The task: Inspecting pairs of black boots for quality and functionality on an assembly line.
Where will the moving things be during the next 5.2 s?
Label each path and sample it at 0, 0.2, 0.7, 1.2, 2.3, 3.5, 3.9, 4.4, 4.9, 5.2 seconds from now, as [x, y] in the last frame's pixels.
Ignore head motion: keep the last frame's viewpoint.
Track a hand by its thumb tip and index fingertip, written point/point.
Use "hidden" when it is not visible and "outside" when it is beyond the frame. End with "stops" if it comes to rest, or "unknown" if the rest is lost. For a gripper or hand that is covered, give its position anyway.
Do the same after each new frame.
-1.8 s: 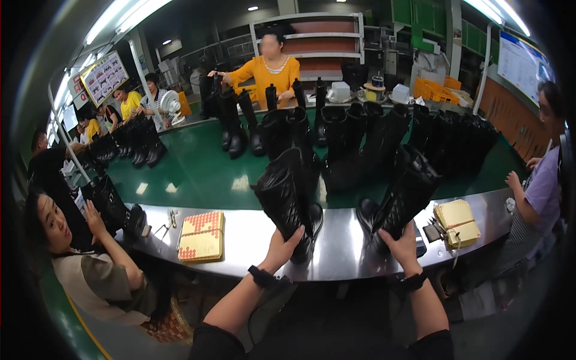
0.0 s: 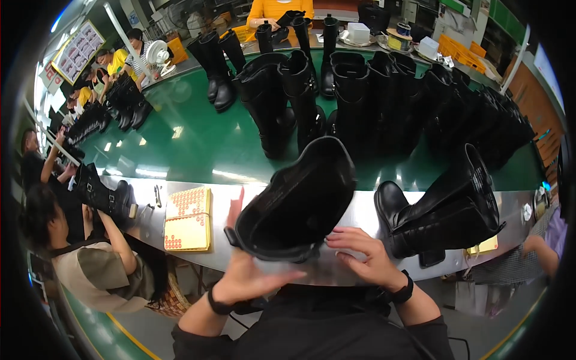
black quilted boot with buckles: [292, 205] [285, 202] [315, 196] [291, 206] [266, 201] [266, 201] [266, 201] [275, 234] [313, 238] [253, 246]
black quilted boot with buckles: [441, 214] [441, 214] [441, 214] [441, 214] [424, 224] [439, 233] [403, 226] [388, 250] [367, 256] [426, 259]
left hand: [300, 284]/[259, 219] [302, 249]/[302, 232] [307, 257]/[298, 232] [301, 255]/[294, 235] [371, 248]/[365, 250] [402, 238]/[409, 259] [269, 274]/[259, 255] [316, 247]/[303, 214] [316, 238]/[301, 217] [304, 252]/[307, 245]
right hand: [344, 255]/[333, 244] [323, 253]/[327, 243] [314, 244]/[317, 255] [326, 255]/[315, 263] [384, 267]/[395, 249] [368, 271]/[385, 238] [359, 273]/[369, 239] [341, 254]/[359, 224] [339, 243]/[365, 210] [355, 260]/[360, 236]

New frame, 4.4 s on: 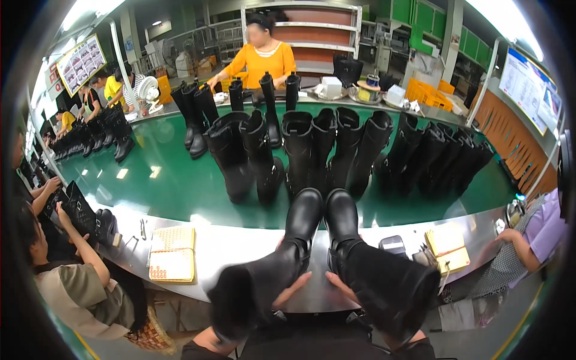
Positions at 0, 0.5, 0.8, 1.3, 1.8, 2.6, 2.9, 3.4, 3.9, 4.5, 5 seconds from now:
black quilted boot with buckles: [270, 265] [301, 270] [251, 276] [315, 273] [344, 283] [300, 200] [304, 199] [304, 200] [300, 200] [300, 198] [299, 204]
black quilted boot with buckles: [371, 265] [355, 270] [402, 262] [363, 264] [383, 225] [355, 195] [352, 196] [352, 198] [354, 197] [359, 196] [357, 207]
left hand: [307, 275]/[293, 247] [305, 269]/[290, 252] [298, 279]/[298, 274] [302, 272]/[296, 245] [292, 251]/[317, 249] [281, 251]/[300, 244] [283, 251]/[295, 240] [281, 251]/[294, 241] [280, 252]/[293, 242] [281, 254]/[281, 239] [281, 259]/[285, 242]
right hand: [329, 280]/[341, 255] [327, 270]/[347, 240] [343, 281]/[344, 262] [352, 276]/[360, 235] [366, 258]/[349, 245] [371, 252]/[356, 245] [369, 252]/[355, 244] [370, 253]/[356, 246] [370, 255]/[358, 245] [371, 257]/[365, 243] [367, 260]/[358, 247]

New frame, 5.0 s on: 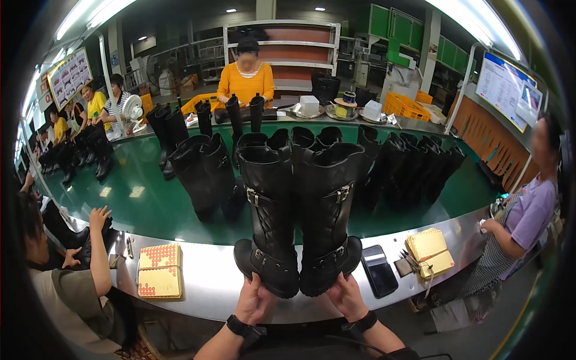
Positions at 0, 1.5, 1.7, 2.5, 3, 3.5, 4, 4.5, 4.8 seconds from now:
black quilted boot with buckles: [270, 220] [252, 256] [250, 253] [263, 254] [261, 241] [271, 241] [280, 243] [301, 253] [297, 261]
black quilted boot with buckles: [326, 220] [322, 261] [322, 261] [322, 261] [322, 261] [322, 261] [322, 261] [322, 261] [336, 228]
small round red sticker: hidden [426, 260] [426, 260] [427, 259] [400, 249] [297, 206] [255, 193] [291, 221] hidden
left hand: [255, 273]/[259, 257] [252, 270]/[268, 268] [249, 269]/[266, 267] [256, 264]/[272, 262] [251, 263]/[268, 260] [249, 259]/[273, 252] [249, 262]/[277, 257] [258, 269]/[283, 267] [262, 272]/[285, 272]
right hand: [340, 271]/[332, 259] [431, 259]/[432, 257] [430, 259]/[430, 257] [429, 260]/[431, 257] [429, 261]/[432, 257] [309, 203]/[311, 196] [270, 195]/[276, 187] [306, 299]/[311, 222] [303, 303]/[319, 257]

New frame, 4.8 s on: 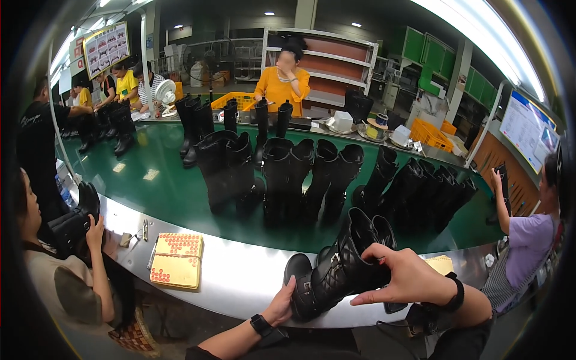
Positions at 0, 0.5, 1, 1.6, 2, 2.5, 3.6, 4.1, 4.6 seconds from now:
black quilted boot with buckles: [331, 268] [411, 165] [342, 116] [319, 127] stops
black quilted boot with buckles: [378, 241] [434, 173] [354, 117] [340, 136] stops
black quilted boot with buckles: [275, 182] [275, 182] [275, 182] [275, 182] [273, 190] [277, 227] [262, 289] [263, 252] [258, 247]
black quilted boot with buckles: [299, 180] [299, 180] [299, 180] [299, 180] [292, 190] [310, 238] [384, 256] stops
left hand: [293, 275]/[313, 278] [289, 252]/[306, 257] [279, 251]/[290, 253] [281, 252]/[290, 253] [285, 250]/[282, 244] [274, 263]/[253, 242] [262, 345]/[278, 337] [267, 327]/[211, 279] [267, 284]/[263, 278]
right hand: [356, 304]/[368, 265] [469, 120]/[469, 106] [346, 106]/[357, 95] [314, 114]/[317, 105] [259, 176]/[275, 169] [321, 232]/[307, 197] [291, 288]/[289, 260] [294, 298]/[288, 274] [285, 293]/[287, 293]

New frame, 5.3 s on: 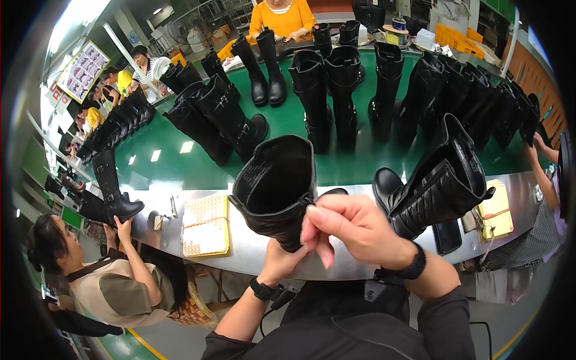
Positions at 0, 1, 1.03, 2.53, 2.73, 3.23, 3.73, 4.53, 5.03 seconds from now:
black quilted boot with buckles: [281, 193] [283, 193] [283, 193] [283, 193] [283, 193] [283, 193] [283, 193] [351, 225] [322, 152]
black quilted boot with buckles: [434, 184] [434, 189] [431, 186] [418, 193] [419, 192] [420, 192] [412, 193] [406, 218] [364, 175]
left hand: [311, 240]/[306, 227] [412, 172]/[408, 162] [408, 166]/[405, 164] [382, 248]/[370, 248] [387, 240]/[380, 244] [393, 228]/[389, 247] [319, 284]/[303, 272] [326, 219]/[310, 177] [315, 210]/[342, 205]
right hand: [310, 215]/[307, 242] [471, 236]/[468, 229] [471, 236]/[471, 228] [393, 251]/[398, 225] [397, 251]/[400, 224] [398, 248]/[400, 226] [392, 255]/[393, 226] [396, 201]/[393, 181] [405, 192]/[380, 193]

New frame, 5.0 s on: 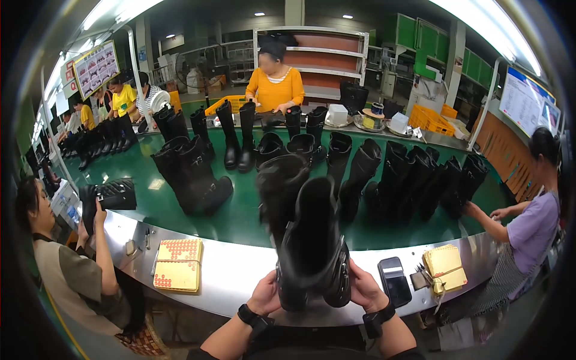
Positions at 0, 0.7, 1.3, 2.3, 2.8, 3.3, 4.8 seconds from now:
black quilted boot with buckles: [286, 220] [287, 215] [291, 213] [336, 275] [340, 298] [386, 59] [331, 121]
black quilted boot with buckles: [320, 243] [344, 213] hidden [381, 291] [368, 309] [399, 49] [346, 121]
left hand: [275, 267]/[298, 264] [266, 263]/[284, 256] [267, 263]/[284, 252] [292, 269]/[318, 272] [304, 284]/[326, 290] [268, 246]/[288, 247] [265, 249]/[278, 251]
right hand: [353, 258]/[332, 258] [365, 263]/[349, 254] unknown

